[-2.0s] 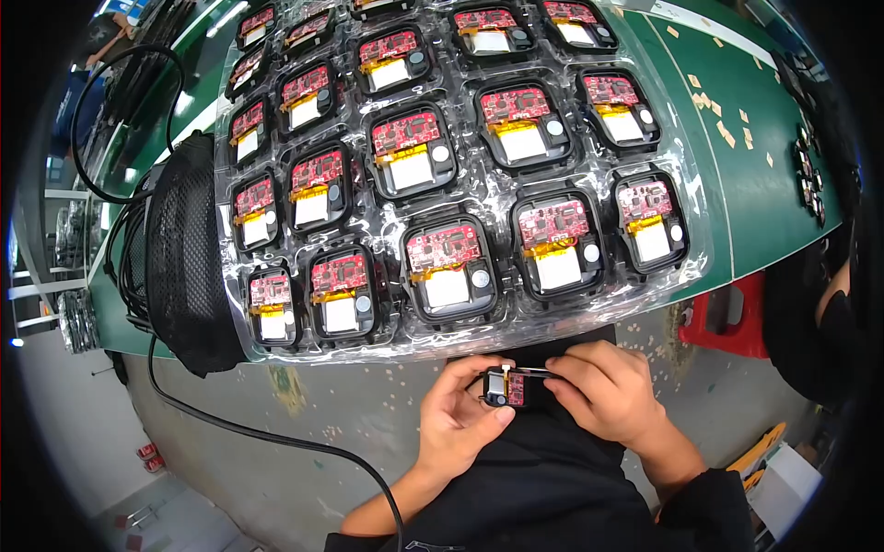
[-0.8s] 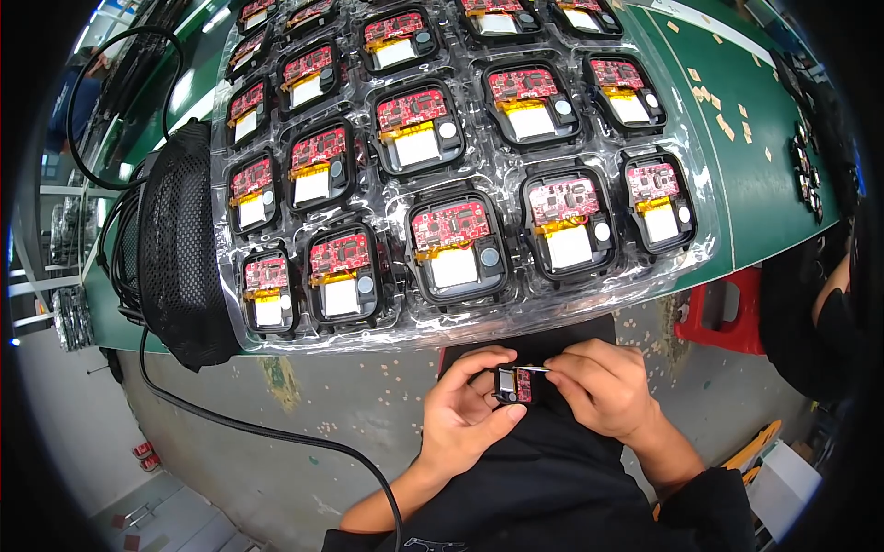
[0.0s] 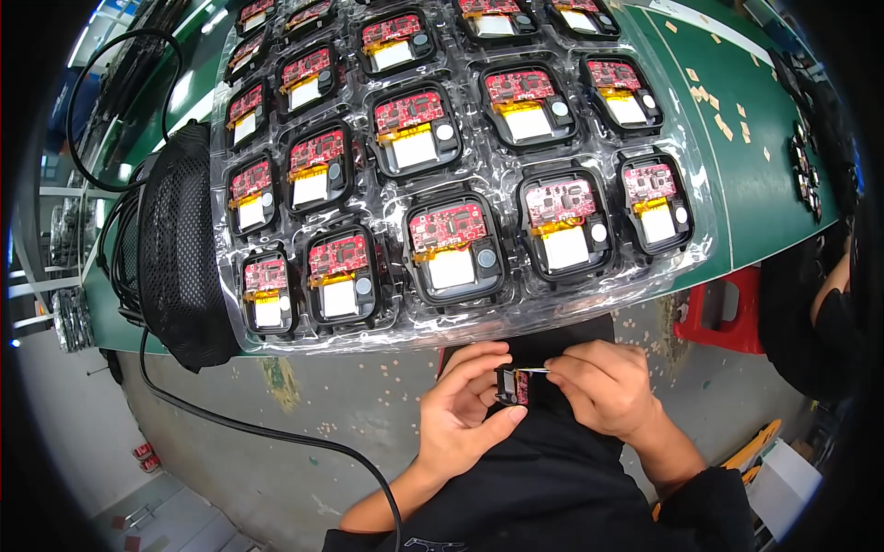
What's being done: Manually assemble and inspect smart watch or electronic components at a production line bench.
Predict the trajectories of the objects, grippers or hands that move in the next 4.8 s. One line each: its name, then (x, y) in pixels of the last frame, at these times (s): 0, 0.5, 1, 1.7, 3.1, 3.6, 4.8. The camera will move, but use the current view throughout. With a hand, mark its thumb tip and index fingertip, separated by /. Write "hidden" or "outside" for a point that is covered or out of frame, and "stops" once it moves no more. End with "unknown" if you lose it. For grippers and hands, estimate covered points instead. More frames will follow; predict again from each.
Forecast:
metal tweezers: (537, 370) (537, 368) (537, 369) (538, 366) (538, 360) (536, 361) (608, 398)
black watch case with red circuit board: (512, 386) (515, 383) (512, 381) (515, 381) (515, 375) (514, 373) (513, 437)
left hand: (521, 413)/(506, 355) (524, 410)/(505, 357) (522, 410)/(504, 352) (525, 410)/(507, 352) (524, 401)/(504, 346) (525, 400)/(505, 344) (519, 475)/(500, 406)
right hand: (551, 377)/(556, 365) (552, 375)/(555, 364) (550, 374)/(554, 362) (551, 372)/(555, 362) (549, 366)/(554, 356) (548, 368)/(552, 356) (601, 395)/(619, 384)

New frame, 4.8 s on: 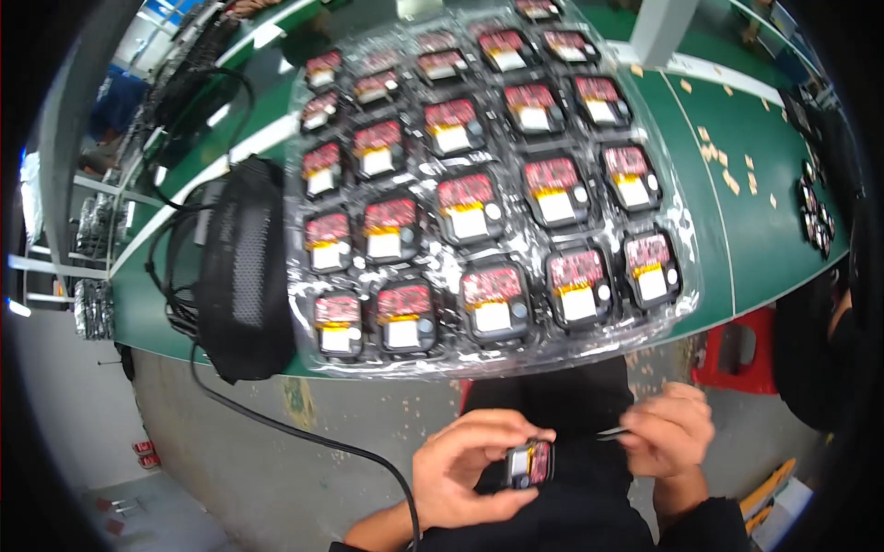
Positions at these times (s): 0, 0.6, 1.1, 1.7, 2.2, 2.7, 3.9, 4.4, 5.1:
metal tweezers: (615, 433) (754, 221) (748, 223) hidden hidden hidden hidden (718, 324) (616, 416)
black watch case with red circuit board: (529, 464) (352, 54) (370, 53) (367, 56) (376, 47) stops
black watch case with red circuit board: hidden hidden hidden hidden hidden hidden (701, 270) (690, 290) (574, 433)
left hand: (531, 499)/(520, 435) (369, 55)/(344, 36) (373, 63)/(359, 62) (356, 72)/(352, 67) (536, 379)/(572, 392) (601, 501)/(618, 492) (621, 475)/(643, 465) (624, 453)/(646, 444) (576, 474)/(576, 395)
right hand: (609, 432)/(625, 421) (761, 231)/(759, 226) (753, 231)/(755, 227) (770, 229)/(775, 225) (818, 211)/(819, 202) (782, 174)/(781, 156) (742, 217)/(751, 189) (692, 312)/(717, 277) (586, 458)/(610, 396)

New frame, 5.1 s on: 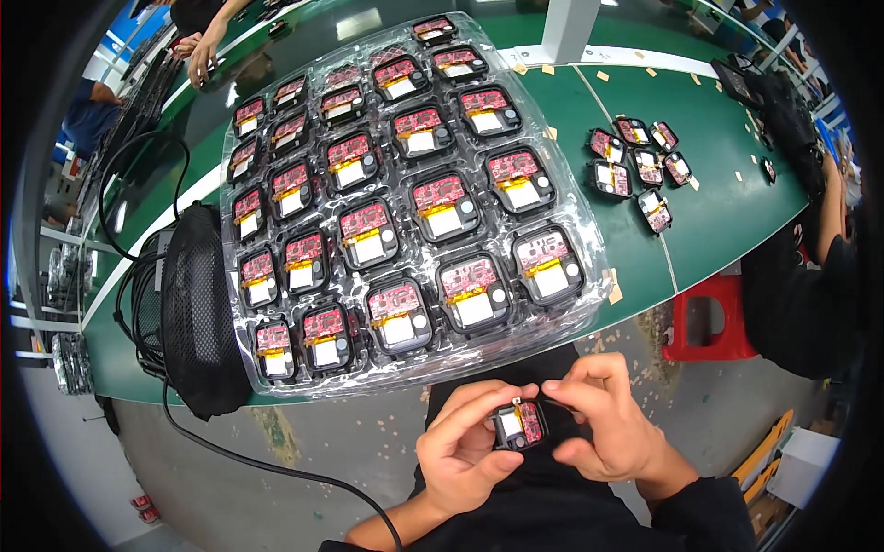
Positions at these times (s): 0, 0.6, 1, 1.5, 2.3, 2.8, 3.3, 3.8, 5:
metal tweezers: (559, 404) (533, 404) (532, 406) (528, 407) (627, 297) (667, 237) (659, 240) (667, 395) (528, 411)
black watch case with red circuit board: (519, 425) (515, 424) (513, 425) (510, 425) (473, 485) (280, 121) (336, 73) (328, 68) (328, 68)
black watch case with red circuit board: (655, 211) (655, 211) (655, 211) (655, 211) (655, 211) (653, 209) (651, 211) (627, 352) (503, 441)
left hand: (524, 464)/(513, 389) (510, 458)/(502, 383) (503, 459)/(503, 383) (510, 458)/(501, 383) (483, 519)/(464, 456) (310, 135)/(273, 102) (341, 82)/(335, 72) (549, 472)/(590, 446) (517, 481)/(492, 402)
right hand: (539, 449)/(546, 385) (547, 409)/(548, 393) (547, 411)/(548, 398) (545, 410)/(543, 396) (626, 334)/(625, 324) (652, 228)/(670, 199) (645, 232)/(666, 200) (598, 400)/(674, 293) (540, 411)/(538, 394)

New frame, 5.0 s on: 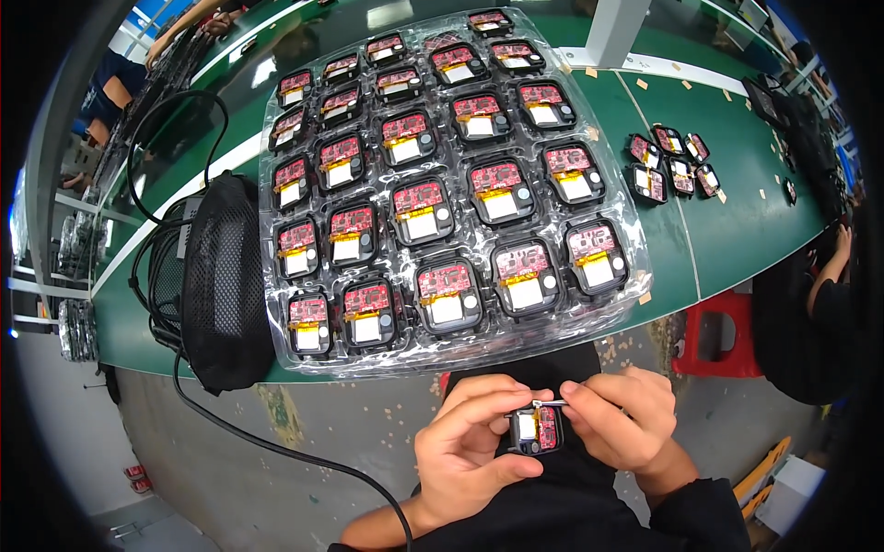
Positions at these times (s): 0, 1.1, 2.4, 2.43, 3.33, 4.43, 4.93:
metal tweezers: (555, 403) (554, 401) (674, 264) (673, 254) (649, 246) (675, 254) (681, 247)
black watch case with red circuit board: (536, 429) (537, 422) (489, 468) (493, 454) (453, 35) (445, 34) (445, 34)
left hand: (542, 472)/(525, 391) (542, 459)/(529, 383) (504, 551)/(454, 412) outside/(431, 404) (457, 39)/(449, 37) (376, 424)/(377, 386) (140, 336)/(137, 329)
right hand: (566, 405)/(568, 387) (564, 404)/(567, 387) (652, 275)/(670, 242) (652, 256)/(669, 222) (645, 239)/(660, 218) (669, 247)/(669, 228) (698, 229)/(701, 193)

